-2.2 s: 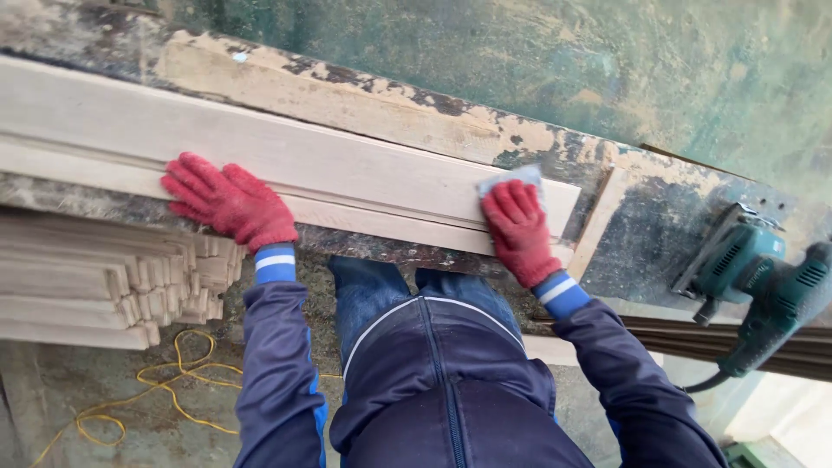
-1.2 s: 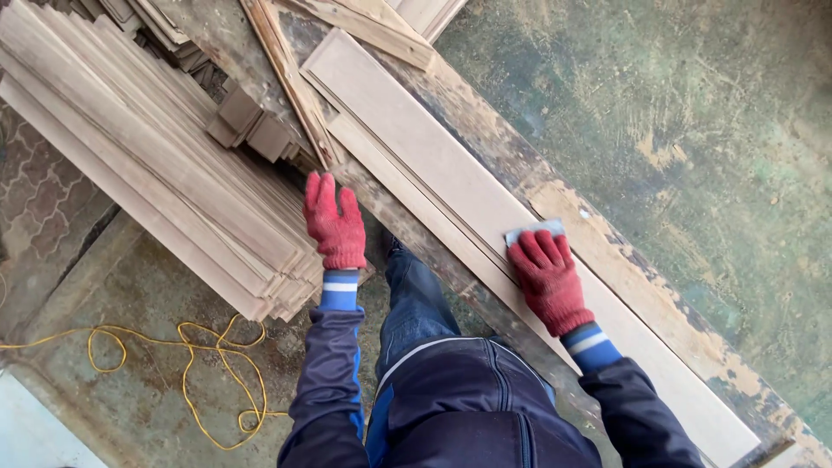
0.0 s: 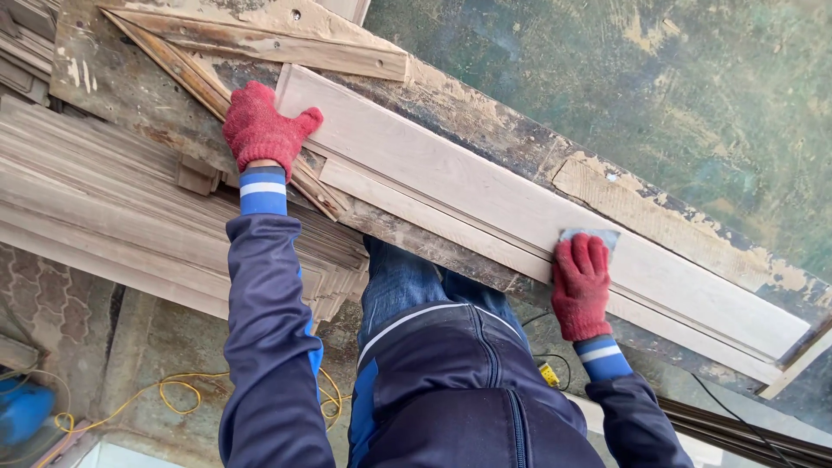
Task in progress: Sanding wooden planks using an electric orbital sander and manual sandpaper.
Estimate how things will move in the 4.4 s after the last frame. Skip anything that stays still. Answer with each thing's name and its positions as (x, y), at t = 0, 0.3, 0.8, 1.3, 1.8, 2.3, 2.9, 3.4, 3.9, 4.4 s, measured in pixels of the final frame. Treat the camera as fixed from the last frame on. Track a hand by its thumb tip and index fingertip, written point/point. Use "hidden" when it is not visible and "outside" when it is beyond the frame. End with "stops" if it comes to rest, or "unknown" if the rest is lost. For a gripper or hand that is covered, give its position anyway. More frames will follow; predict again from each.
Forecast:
long pale wooden plank: (520, 214) (551, 225) (574, 200) (563, 181) (581, 180) (577, 182) (573, 187) (612, 191) (579, 197) (604, 201)
blue-gray sandpaper piece: (588, 246) (433, 167) (532, 193) (450, 150) (430, 159) (428, 147) (483, 140) (572, 181) (680, 226) (774, 286)
left hand: (319, 114)/(269, 101) (314, 117)/(276, 108) (302, 116)/(278, 108) (317, 111)/(293, 102) (321, 110)/(295, 102) (318, 106)/(293, 98) (319, 107)/(300, 104) (315, 90)/(293, 83) (520, 209)/(526, 125) (540, 208)/(556, 140)
right hand: (554, 266)/(559, 242) (413, 194)/(402, 175) (498, 210)/(503, 187) (426, 178)/(423, 154) (416, 180)/(416, 156) (412, 176)/(413, 147) (454, 165)/(460, 134) (538, 198)/(548, 174) (644, 224)/(665, 211) (748, 272)/(768, 263)

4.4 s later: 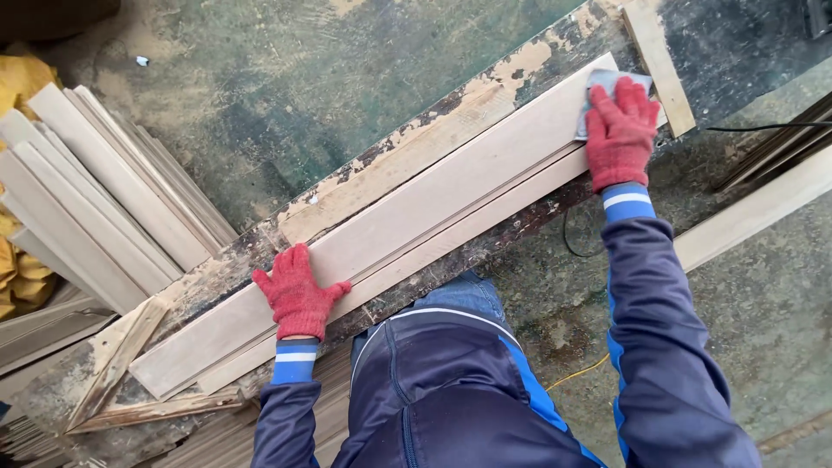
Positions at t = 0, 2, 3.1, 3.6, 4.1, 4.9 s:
long pale wooden plank: (397, 221) (410, 213) (433, 218) (423, 227) (420, 229) (306, 283)
blue-gray sandpaper piece: (611, 100) hidden (581, 169) (532, 167) (485, 165) (167, 386)
left hand: (351, 285)/(303, 245) (204, 322)/(200, 326) (185, 355)/(194, 375) (220, 345)/(223, 334) (253, 346)/(251, 353) (232, 376)/(250, 367)

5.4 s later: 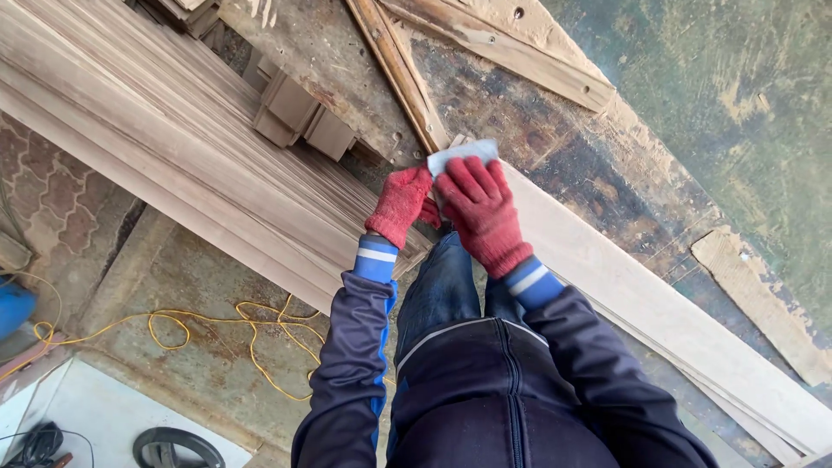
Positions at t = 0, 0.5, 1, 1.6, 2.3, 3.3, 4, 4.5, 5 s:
long pale wooden plank: (643, 296) (635, 292) (639, 289) (635, 280) (640, 304) (659, 298) (702, 336) (686, 322) (663, 313)
blue-gray sandpaper piece: (463, 161) (463, 150) (482, 168) (598, 250) (586, 261) (721, 347) (665, 306) (644, 282) (748, 378)
left hand: (432, 164)/(438, 180) (428, 158)/(436, 179) (428, 158)/(433, 174) (421, 151)/(425, 161) (421, 152)/(421, 160) (552, 159)/(541, 131) (636, 220)/(645, 184) (641, 216)/(650, 180) (637, 215)/(656, 183)
right hand: (441, 198)/(443, 182) (438, 188)/(438, 171) (447, 198)/(449, 180) (555, 264)/(565, 251) (551, 272)/(566, 253) (686, 353)/(712, 337) (641, 322)/(663, 298) (623, 306)/(645, 279) (712, 378)/(740, 366)

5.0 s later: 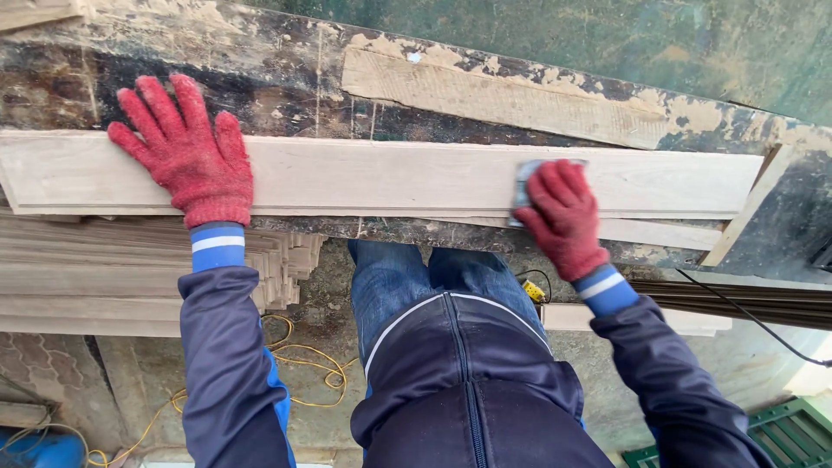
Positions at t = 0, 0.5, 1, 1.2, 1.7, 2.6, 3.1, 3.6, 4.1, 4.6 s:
long pale wooden plank: (403, 178) (423, 180) (443, 183) (477, 188) (497, 188) (495, 173) (547, 181) (581, 181) (110, 369) (135, 224)
blue-gray sandpaper piece: (543, 186) (534, 181) (632, 196) (566, 189) (676, 198) (691, 200) (763, 242) (762, 248) (749, 250) (746, 243)
left hand: (231, 111)/(181, 73) (230, 118)/(181, 77) (487, 135)/(440, 98) (494, 135)/(454, 97) (499, 139)/(459, 102) (503, 131)/(466, 82) (500, 212)/(512, 130) (503, 205)/(482, 205) outside outside
right hand: (510, 212)/(521, 180) (511, 206)/(517, 172) (597, 211)/(613, 185) (549, 215)/(558, 184) (648, 222)/(661, 194) (667, 224)/(682, 195) (757, 245)/(774, 235) (743, 249)/(767, 239) (705, 253)/(754, 240) (699, 242)/(750, 230)

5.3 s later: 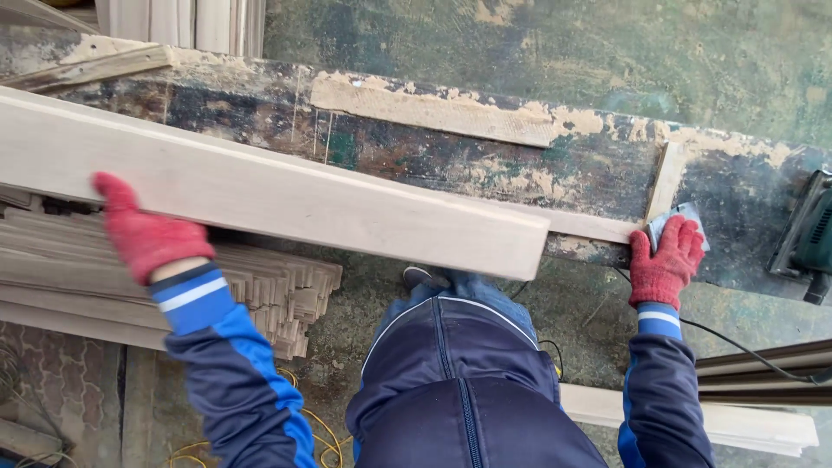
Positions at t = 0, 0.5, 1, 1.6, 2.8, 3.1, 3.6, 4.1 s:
long pale wooden plank: (221, 182) (387, 152) (387, 152) (280, 169) (170, 163) (165, 161) (228, 153) (228, 162)
blue-gray sandpaper piece: (677, 227) (701, 188) (526, 176) (308, 162) (101, 195) (176, 175) (182, 168) (117, 190)
left hand: (98, 192)/(121, 181) (334, 173)/(341, 176) (310, 199)/(324, 215) (75, 197)/(80, 216) (96, 195)/(110, 215) (97, 195)/(108, 215) (107, 190)/(122, 205) (113, 195)/(123, 211)
right hand: (636, 232)/(677, 215) (675, 198)/(701, 184) unknown

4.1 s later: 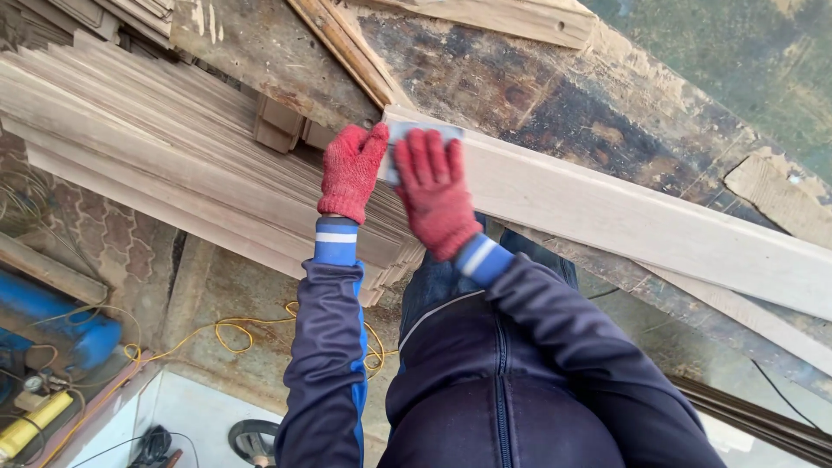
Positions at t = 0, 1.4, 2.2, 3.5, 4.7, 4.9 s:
long pale wooden plank: (611, 218) (712, 242) (705, 240) (761, 256) (770, 265) (771, 264)
blue-gray sandpaper piece: (421, 147) (758, 255) (714, 244) outside outside outside
left hand: (382, 126)/(376, 148) (587, 136)/(572, 82) (580, 128)/(579, 74) (763, 211)/(779, 169) (801, 239)/(824, 196) (806, 239)/(821, 195)
right hand: (404, 190)/(405, 146) (706, 277)/(722, 240) (665, 265)/(704, 230) (781, 299)/(821, 274) (823, 323)/outside outside

